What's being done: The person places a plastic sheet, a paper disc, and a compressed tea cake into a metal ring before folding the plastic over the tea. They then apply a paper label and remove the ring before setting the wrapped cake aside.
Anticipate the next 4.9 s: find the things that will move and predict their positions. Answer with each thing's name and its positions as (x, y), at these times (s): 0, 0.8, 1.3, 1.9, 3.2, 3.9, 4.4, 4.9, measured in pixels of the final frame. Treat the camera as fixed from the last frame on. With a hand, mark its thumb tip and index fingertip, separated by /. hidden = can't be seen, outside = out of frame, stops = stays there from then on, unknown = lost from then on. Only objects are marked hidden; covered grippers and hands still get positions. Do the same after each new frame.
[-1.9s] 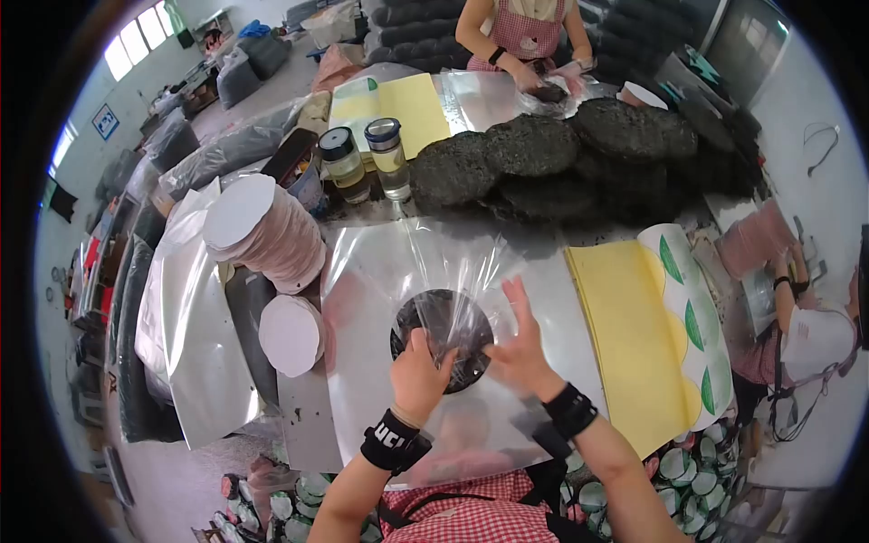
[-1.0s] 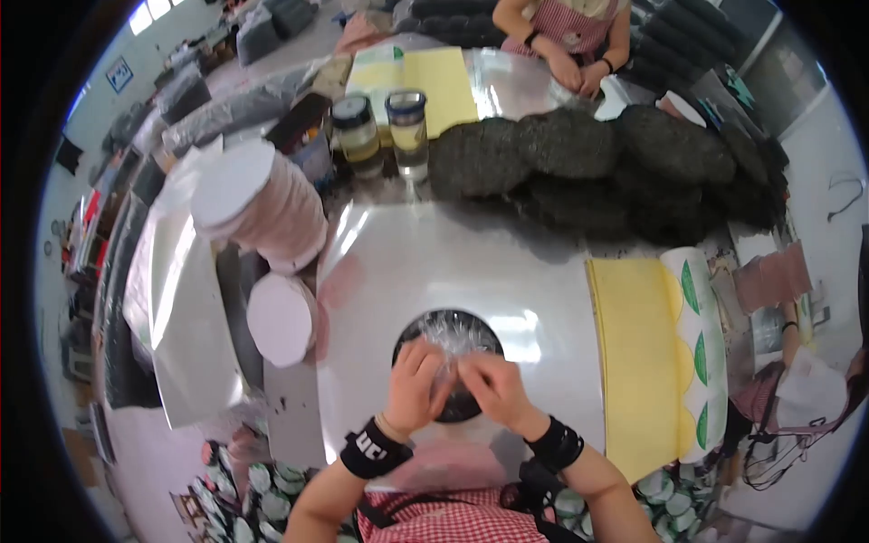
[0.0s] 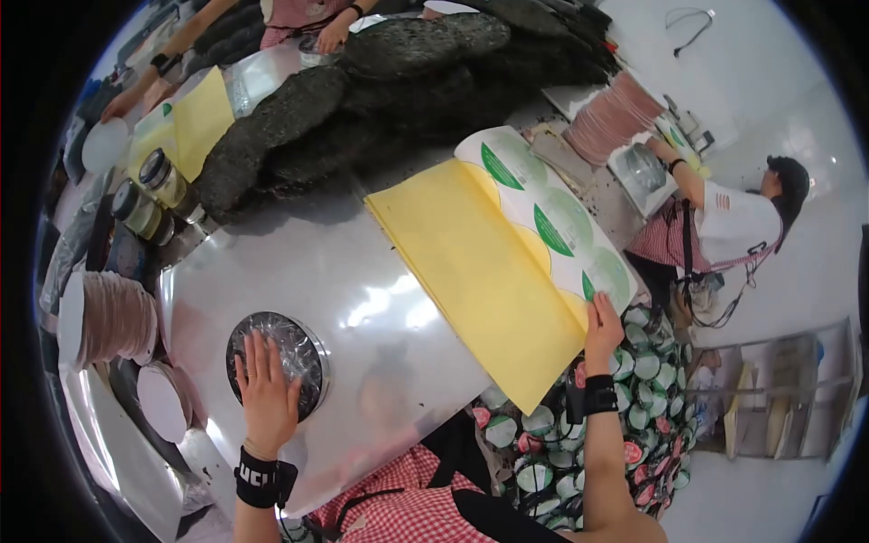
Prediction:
metal ring: (280, 367) (280, 367) (280, 367) (280, 367) (268, 447) (234, 362) (219, 365) (219, 365)
round green paper label: (607, 281) (606, 286) (683, 276) (210, 401) hidden hidden hidden hidden
clear plastic sheet: hidden hidden hidden hidden (269, 378) (270, 356) (261, 349) (261, 349)
white paper disc: hidden hidden hidden (158, 404) (158, 404) (158, 404) (154, 399) (256, 342)
dark round tea cake: hidden hidden hidden (227, 167) (227, 167) (227, 167) (227, 167) (218, 207)
left hand: (297, 384)/(270, 344) (291, 380)/(264, 342) (290, 380)/(265, 343) (300, 391)/(281, 351) (256, 498)/(247, 493) (282, 505)/(276, 491) (180, 421)/(169, 413) (276, 397)/(268, 381)
right hand: (587, 311)/(598, 298) (588, 311)/(595, 303) (678, 285)/(678, 279) (253, 400)/(237, 329) (325, 441)/(304, 416) (314, 405)/(298, 371) (331, 272)/(329, 256) (259, 210)/(278, 229)

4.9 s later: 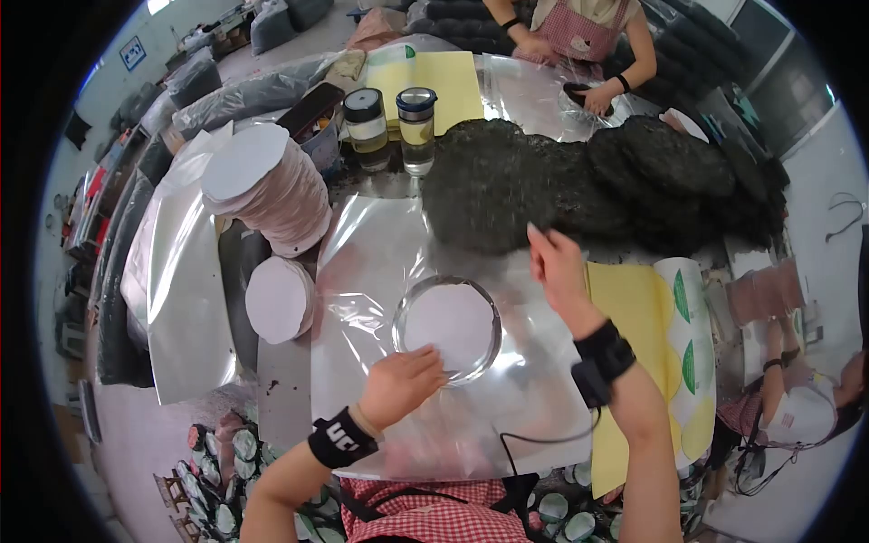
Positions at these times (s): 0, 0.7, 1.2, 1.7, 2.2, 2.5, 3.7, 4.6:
clear plastic sheet: (448, 335) (448, 335) (448, 335) (448, 335) (448, 332) (444, 345) (451, 314) (435, 346)
dark round tea cake: (485, 193) (537, 171) (578, 187) (443, 331) (448, 324) (434, 353) stops
left hand: (435, 381)/(441, 365) (444, 274)/(433, 236) (427, 396)/(429, 357) (434, 364)/(427, 300) (427, 363)/(435, 306) (372, 446)/(371, 430) (456, 382)/(444, 324) (437, 382)/(443, 336)
right hand: (530, 227)/(536, 253) (598, 192)/(591, 203) (612, 223)/(609, 229) (472, 351)/(492, 292) (455, 345)/(458, 312) (551, 396)/(559, 374) (432, 360)/(429, 348) (445, 373)/(443, 365)

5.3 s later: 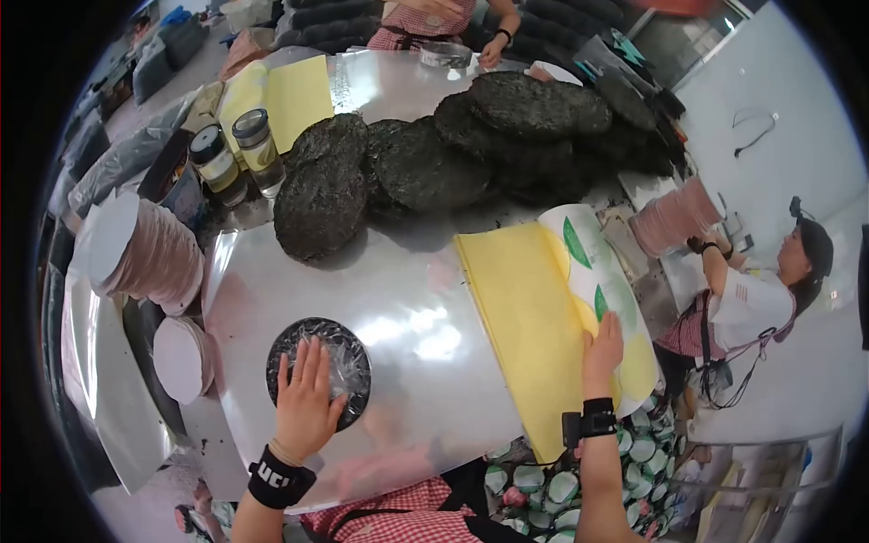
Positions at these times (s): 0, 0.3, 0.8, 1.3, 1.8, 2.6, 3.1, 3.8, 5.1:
metal ring: (319, 373) (319, 373) (319, 373) (319, 373) (356, 413) (323, 444) (315, 374) (314, 361) (314, 361)
dark round tea cake: (318, 373) (318, 373) (318, 373) (318, 373) (300, 378) hidden hidden hidden hidden
round green paper label: (614, 304) (635, 302) (314, 377) (308, 382) (301, 378) hidden hidden hidden hidden
dark round tea cake: hidden hidden hidden hidden hidden (417, 169) (417, 169) (428, 163) (335, 341)
left hand: (340, 400)/(320, 352) (342, 400)/(320, 351) (351, 404)/(335, 359) (260, 400)/(249, 367) (327, 427)/(311, 388) (288, 497)/(280, 491) (286, 499)/(284, 492) (193, 393)/(187, 374) (323, 381)/(309, 316)
right hand: (595, 324)/(609, 311) (640, 332)/(642, 329) (345, 426)/(332, 368) (299, 419)/(270, 368) (307, 415)/(275, 376) (377, 480)/(366, 452) (356, 433)/(343, 399) (477, 190)/(477, 197) (342, 344)/(340, 314)

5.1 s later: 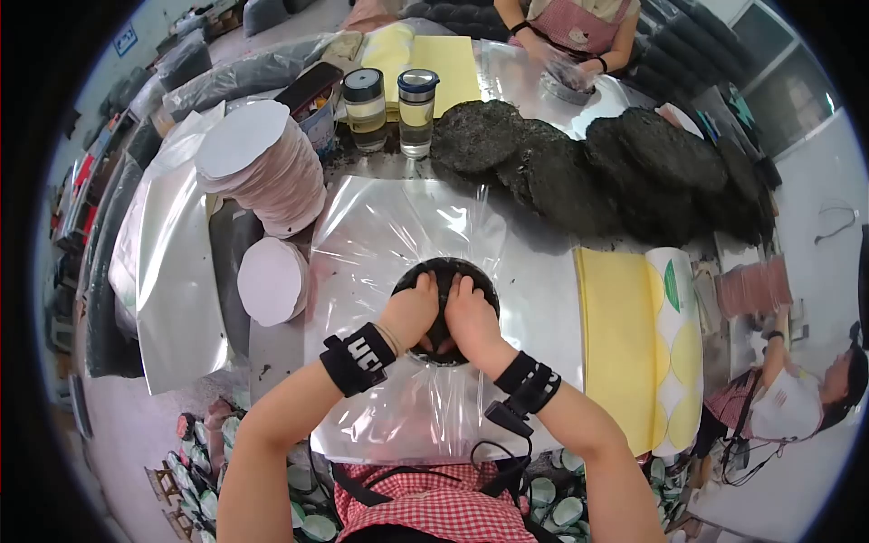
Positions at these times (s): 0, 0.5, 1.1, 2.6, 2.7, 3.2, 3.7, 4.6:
metal ring: (445, 311) (445, 311) (445, 311) (445, 311) (445, 311) (445, 311) (445, 311) (480, 365)
clear plastic sheet: (445, 319) (445, 333) (440, 297) (435, 320) (434, 321) (431, 325) (431, 325) (425, 323)
dark round tea cake: (445, 310) (440, 327) (440, 327) (440, 327) (440, 327) (440, 327) (440, 327) (425, 323)
round green paper label: (680, 282) (680, 282) (680, 282) (680, 282) (680, 282) (676, 283) (435, 326) (424, 326)
left hand: (419, 343)/(428, 279) (274, 349)/(272, 324) (442, 363)/(427, 335) (449, 348)/(443, 302) (449, 349)/(445, 303) (450, 352)/(445, 305) (453, 356)/(460, 324) (430, 374)/(443, 334)
right hand: (453, 314)/(461, 286) (577, 310)/(596, 280) (461, 362)/(512, 310) (448, 337)/(449, 335) (455, 333)/(454, 330) (673, 287)/(674, 288) (448, 372)/(461, 357) (405, 355)/(400, 308)

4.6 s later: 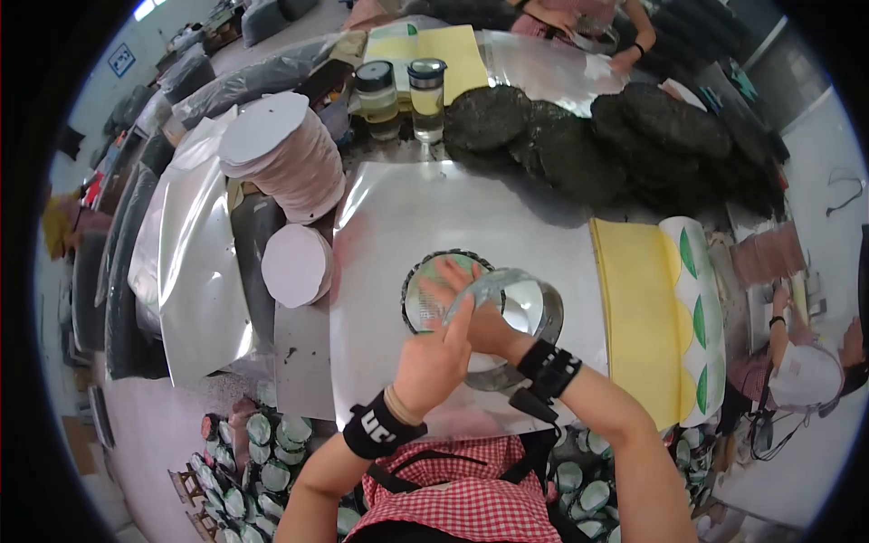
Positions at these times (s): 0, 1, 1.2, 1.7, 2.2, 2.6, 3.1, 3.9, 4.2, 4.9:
metal ring: (504, 329) (399, 437) (447, 321) (456, 292) stops
clear plastic sheet: hidden (468, 302) (467, 304) (463, 295) (463, 295) (463, 295) (463, 295) (463, 295) (463, 295) (455, 241)
white paper disc: (296, 265) (296, 265) (296, 265) (288, 267) (282, 293) (416, 261) hidden hidden hidden hidden
dark round tea cake: hidden hidden hidden (582, 162) (582, 162) (555, 168) (461, 279) (455, 293) stops
left hand: (456, 339)/(466, 297) (358, 395)/(358, 389) (376, 428)/(379, 426) (329, 252)/(326, 242) (301, 340)/(287, 320) (405, 326)/(411, 316) (445, 313)/(434, 266) (415, 403)/(403, 371) (390, 465)/(397, 458) (459, 323)/(447, 291)
right hand: (430, 326)/(424, 278) (455, 466)/(456, 444) (463, 387)/(468, 360) (512, 475)/(502, 461) (576, 304)/(580, 287) (594, 203)/(591, 205) (506, 284)/(530, 247) (568, 315)/(598, 288) (655, 316)/(663, 288) (450, 291)/(487, 233)

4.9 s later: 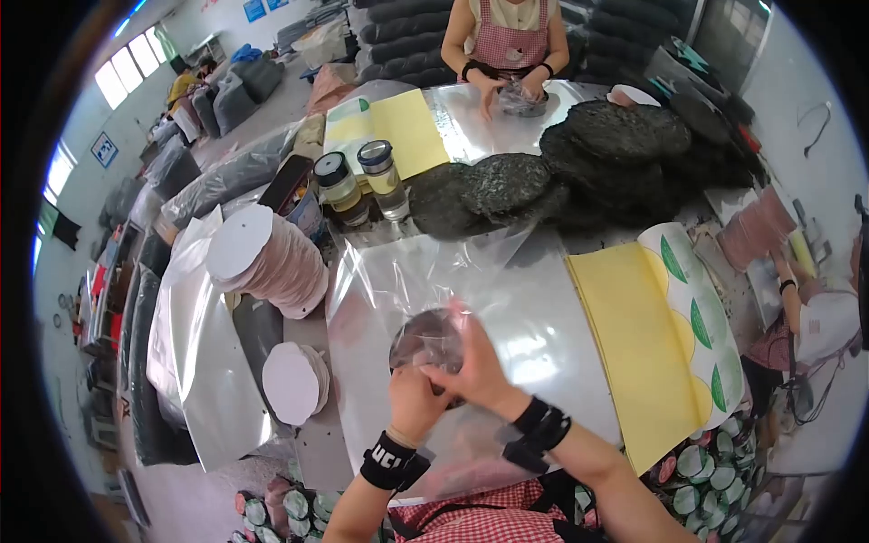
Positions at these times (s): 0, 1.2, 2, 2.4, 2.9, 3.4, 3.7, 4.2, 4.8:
metal ring: (437, 358) (437, 358) (437, 358) (437, 358) (437, 358) (437, 358) (494, 389) (450, 435) (414, 492)
clear plastic sheet: (434, 312) (444, 360) (441, 366) (441, 366) (441, 366) (441, 366) (435, 366) hidden hidden
round green paper label: (725, 381) (725, 381) (730, 379) (760, 411) (437, 370) (436, 373) (430, 368) hidden hidden
left hand: (452, 388)/(434, 362) (459, 386)/(444, 344) (456, 385)/(445, 344) (460, 387)/(444, 343) (464, 402)/(462, 368) (384, 385)/(376, 361) (449, 409)/(448, 369) (399, 474)/(391, 462) (356, 451)/(352, 446)
right hand: (429, 366)/(451, 307) (463, 367)/(464, 365) (708, 397)/(717, 400) (767, 432)/(769, 433) (455, 414)/(458, 355) (421, 409)/(396, 367) (431, 402)/(405, 368) (451, 455)/(435, 433) (456, 507)/(441, 484)

